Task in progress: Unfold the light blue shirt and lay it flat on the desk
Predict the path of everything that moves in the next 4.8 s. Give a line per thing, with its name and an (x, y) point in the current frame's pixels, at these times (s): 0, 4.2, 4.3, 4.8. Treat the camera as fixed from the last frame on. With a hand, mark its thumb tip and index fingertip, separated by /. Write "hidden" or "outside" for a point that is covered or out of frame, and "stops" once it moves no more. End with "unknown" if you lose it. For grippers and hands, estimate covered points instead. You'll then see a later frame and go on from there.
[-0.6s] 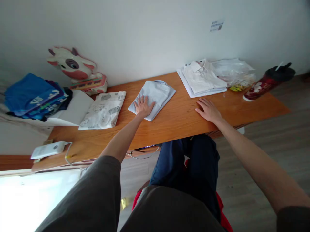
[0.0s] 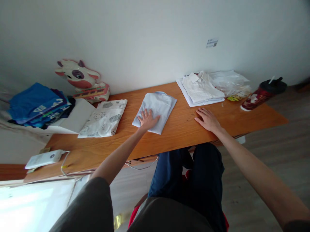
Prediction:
light blue shirt: (156, 111) (167, 124) (167, 124) (166, 118)
right hand: (196, 119)/(195, 111) (194, 119)/(193, 117) (189, 115)/(191, 115) (173, 98)/(172, 98)

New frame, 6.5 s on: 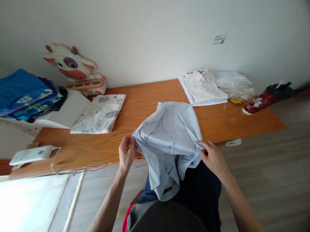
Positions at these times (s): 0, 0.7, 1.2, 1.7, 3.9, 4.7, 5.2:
light blue shirt: (169, 140) (185, 139) (186, 142) (181, 140) (173, 157) (157, 140) (160, 141)
left hand: (138, 138)/(137, 138) (177, 186)/(190, 171) (170, 152)/(174, 145) (165, 117)/(162, 102) (121, 103)/(116, 97) (132, 141)/(134, 133) unknown
right hand: (202, 149)/(196, 143) (182, 180)/(177, 165) (192, 172)/(187, 160) (170, 171)/(180, 159) (200, 181)/(199, 164) (201, 134)/(198, 129) (217, 110)/(215, 113)

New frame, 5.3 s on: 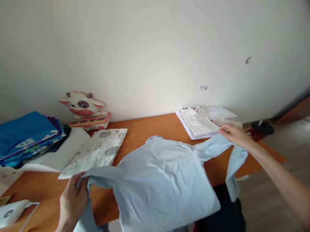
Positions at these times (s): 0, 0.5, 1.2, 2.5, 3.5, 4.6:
light blue shirt: (162, 184) (170, 186) (164, 168) (165, 167) (166, 165) (168, 166)
left hand: (89, 177)/(87, 173) (137, 153)/(139, 150) (155, 139)/(156, 137) (158, 135)/(159, 138) (158, 136)/(157, 135) (158, 138)/(160, 138)
right hand: (220, 132)/(220, 133) (175, 145)/(173, 140) (170, 139)/(167, 137) (172, 136)/(169, 139) (171, 137)/(168, 133) (175, 135)/(173, 133)

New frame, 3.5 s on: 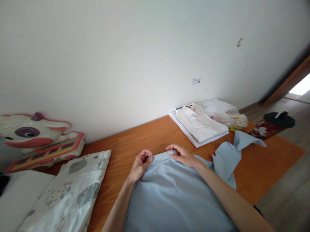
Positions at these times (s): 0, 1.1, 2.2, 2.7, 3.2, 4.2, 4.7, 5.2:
light blue shirt: (172, 200) (175, 203) (176, 206) (175, 205) (176, 206) outside hidden outside
left hand: (153, 158)/(152, 156) (154, 165)/(157, 160) (156, 163)/(157, 170) (151, 159)/(151, 162) (150, 158)/(149, 164) (156, 227)/(166, 200) unknown
right hand: (171, 156)/(167, 149) (176, 151)/(173, 148) (176, 157)/(173, 159) (174, 155)/(169, 152) (175, 156)/(170, 153) outside/(178, 200) unknown

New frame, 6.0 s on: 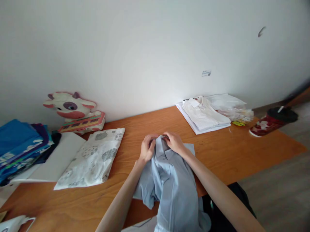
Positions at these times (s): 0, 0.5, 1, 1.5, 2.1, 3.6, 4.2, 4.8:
light blue shirt: (173, 186) (173, 181) (173, 183) (175, 185) (178, 186) (172, 194) (176, 196) (178, 210)
left hand: (155, 140)/(158, 137) (158, 142)/(160, 139) (157, 141)/(157, 139) (157, 141)/(158, 139) (159, 143)/(158, 143) (160, 145)/(158, 145) (162, 145)/(160, 147) (167, 154)/(162, 153)
right hand: (164, 138)/(162, 135) (163, 140)/(162, 140) (165, 138)/(163, 137) (164, 138)/(163, 139) (163, 139)/(163, 140) (166, 153)/(172, 151) (174, 151)/(177, 152) (179, 164)/(185, 162)

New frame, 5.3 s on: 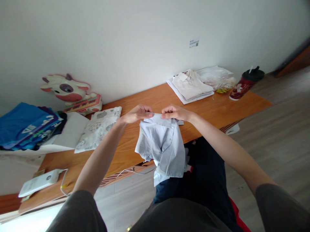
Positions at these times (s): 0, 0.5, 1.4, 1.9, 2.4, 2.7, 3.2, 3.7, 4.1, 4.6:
light blue shirt: (163, 145) (164, 159) (166, 168) (165, 168) (160, 168) (161, 167) (162, 160) (161, 159) (160, 157) (157, 152)
left hand: (154, 116)/(152, 119) (151, 149)/(152, 150) (163, 164)/(154, 167) (154, 167)/(147, 170) (149, 147)/(144, 153) (146, 146)/(143, 150) (143, 149)/(146, 152) (141, 149)/(141, 153) (140, 144)/(142, 143) (138, 133)/(141, 132)
right hand: (160, 118)/(170, 119) (170, 147)/(171, 149) (170, 154)/(170, 155) (176, 159)/(178, 159) (175, 163)/(176, 165) (175, 156)/(171, 158) (176, 141)/(177, 143) (172, 142)/(173, 142) (173, 136)/(176, 138) (169, 129)/(170, 128)

